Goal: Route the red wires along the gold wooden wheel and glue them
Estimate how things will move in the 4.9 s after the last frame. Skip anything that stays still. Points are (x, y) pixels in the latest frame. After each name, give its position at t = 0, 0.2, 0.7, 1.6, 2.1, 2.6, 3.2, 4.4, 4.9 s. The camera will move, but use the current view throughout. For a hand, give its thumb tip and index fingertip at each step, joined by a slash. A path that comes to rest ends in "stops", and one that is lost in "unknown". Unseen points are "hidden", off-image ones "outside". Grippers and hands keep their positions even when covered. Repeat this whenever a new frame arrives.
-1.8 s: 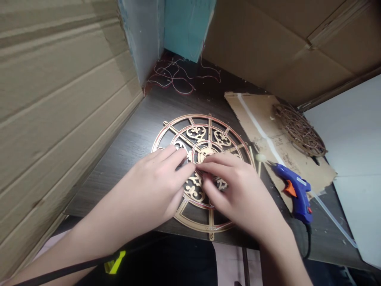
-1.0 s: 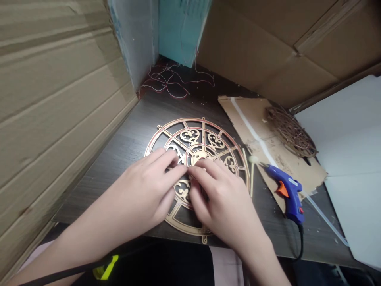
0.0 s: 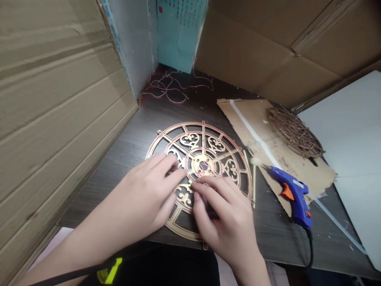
gold wooden wheel with red wires: (202, 168) (202, 167) (203, 168) (199, 172) (198, 174) stops
left hand: (171, 184)/(187, 179) (171, 183)/(186, 178) (172, 183)/(186, 175) (173, 193)/(185, 185) (176, 204)/(189, 197) (180, 205)/(190, 198) (182, 206)/(188, 194) (172, 193)/(169, 204) (172, 187)/(176, 190)
right hand: (200, 196)/(192, 186) (201, 195)/(193, 187) (201, 194)/(194, 187) (251, 197)/(250, 199) (247, 215)/(245, 212) (206, 211)/(199, 201) (202, 210)/(195, 198) stops

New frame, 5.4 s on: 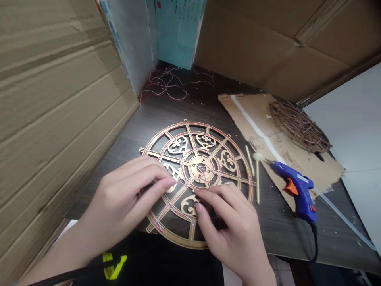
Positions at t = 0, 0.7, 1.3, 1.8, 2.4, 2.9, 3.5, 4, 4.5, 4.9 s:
gold wooden wheel with red wires: (201, 169) (200, 169) (200, 170) (198, 173) (194, 172) (198, 158) stops
blue hot glue gun: (299, 185) (299, 185) (299, 185) (299, 185) (298, 184) (285, 195) (242, 185) (240, 185) (242, 186) (253, 190)
left hand: (169, 182)/(170, 189) (185, 200)/(191, 187) (184, 199)/(189, 193) (175, 193)/(183, 189) (165, 186)/(166, 180) (177, 185)/(180, 178) stops
right hand: (203, 205)/(195, 195) (201, 206)/(194, 194) (201, 206)/(194, 195) (298, 190)/(322, 198) (285, 186)/(303, 194) (266, 211)/(312, 203) (240, 198)/(265, 192) (243, 203)/(259, 188) (248, 207)/(260, 189) (259, 216)/(273, 192)

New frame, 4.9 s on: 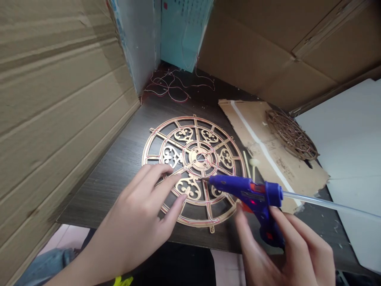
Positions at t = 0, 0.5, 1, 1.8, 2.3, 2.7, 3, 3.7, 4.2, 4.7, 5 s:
gold wooden wheel with red wires: (199, 160) (201, 159) (203, 159) (202, 160) (194, 155) stops
blue hot glue gun: (256, 197) (294, 188) (287, 187) stops
long wooden stick with a blob tip: (254, 170) (254, 170) (257, 181) (263, 191) (244, 166) stops
short wooden stick: (246, 164) (246, 164) (246, 164) (246, 164) (244, 163) (226, 167) (212, 168) (214, 164) (212, 164) stops
left hand: (178, 191)/(184, 181) (184, 191)/(195, 177) (186, 191)/(198, 179) (186, 192)/(198, 181) (181, 188)/(188, 175) (180, 189)/(190, 177) (179, 191)/(187, 185) (179, 191)/(189, 182) stops
right hand: (258, 221)/(274, 199) (280, 190)/(303, 193) (254, 199)/(255, 201) (261, 199)/(268, 213) (245, 159)/(239, 154) (228, 171)/(228, 166) (214, 175)/(210, 167) (210, 170)/(210, 171) (209, 168)/(209, 169) (206, 170)/(206, 171) (207, 172)/(206, 173)

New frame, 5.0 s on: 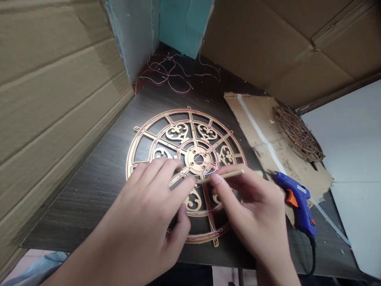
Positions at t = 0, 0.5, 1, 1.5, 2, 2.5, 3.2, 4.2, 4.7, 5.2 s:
short wooden stick: (221, 176) (224, 176) (221, 179) (225, 179) (223, 178) (233, 178) (227, 177) (228, 178) (227, 178) (230, 178)
left hand: (180, 203)/(192, 191) (182, 202)/(193, 192) (182, 202)/(194, 191) (182, 204)/(195, 190) (184, 202)/(196, 189) (182, 203)/(194, 192) (182, 201)/(197, 186) stops
right hand: (214, 181)/(213, 181) (217, 179)/(216, 180) (216, 181)/(214, 184) (220, 180)/(219, 182) (217, 179)/(216, 182) (226, 178)/(225, 180) (222, 179)/(221, 181) (222, 178)/(220, 181) (221, 178)/(219, 180) (226, 178)/(224, 182)

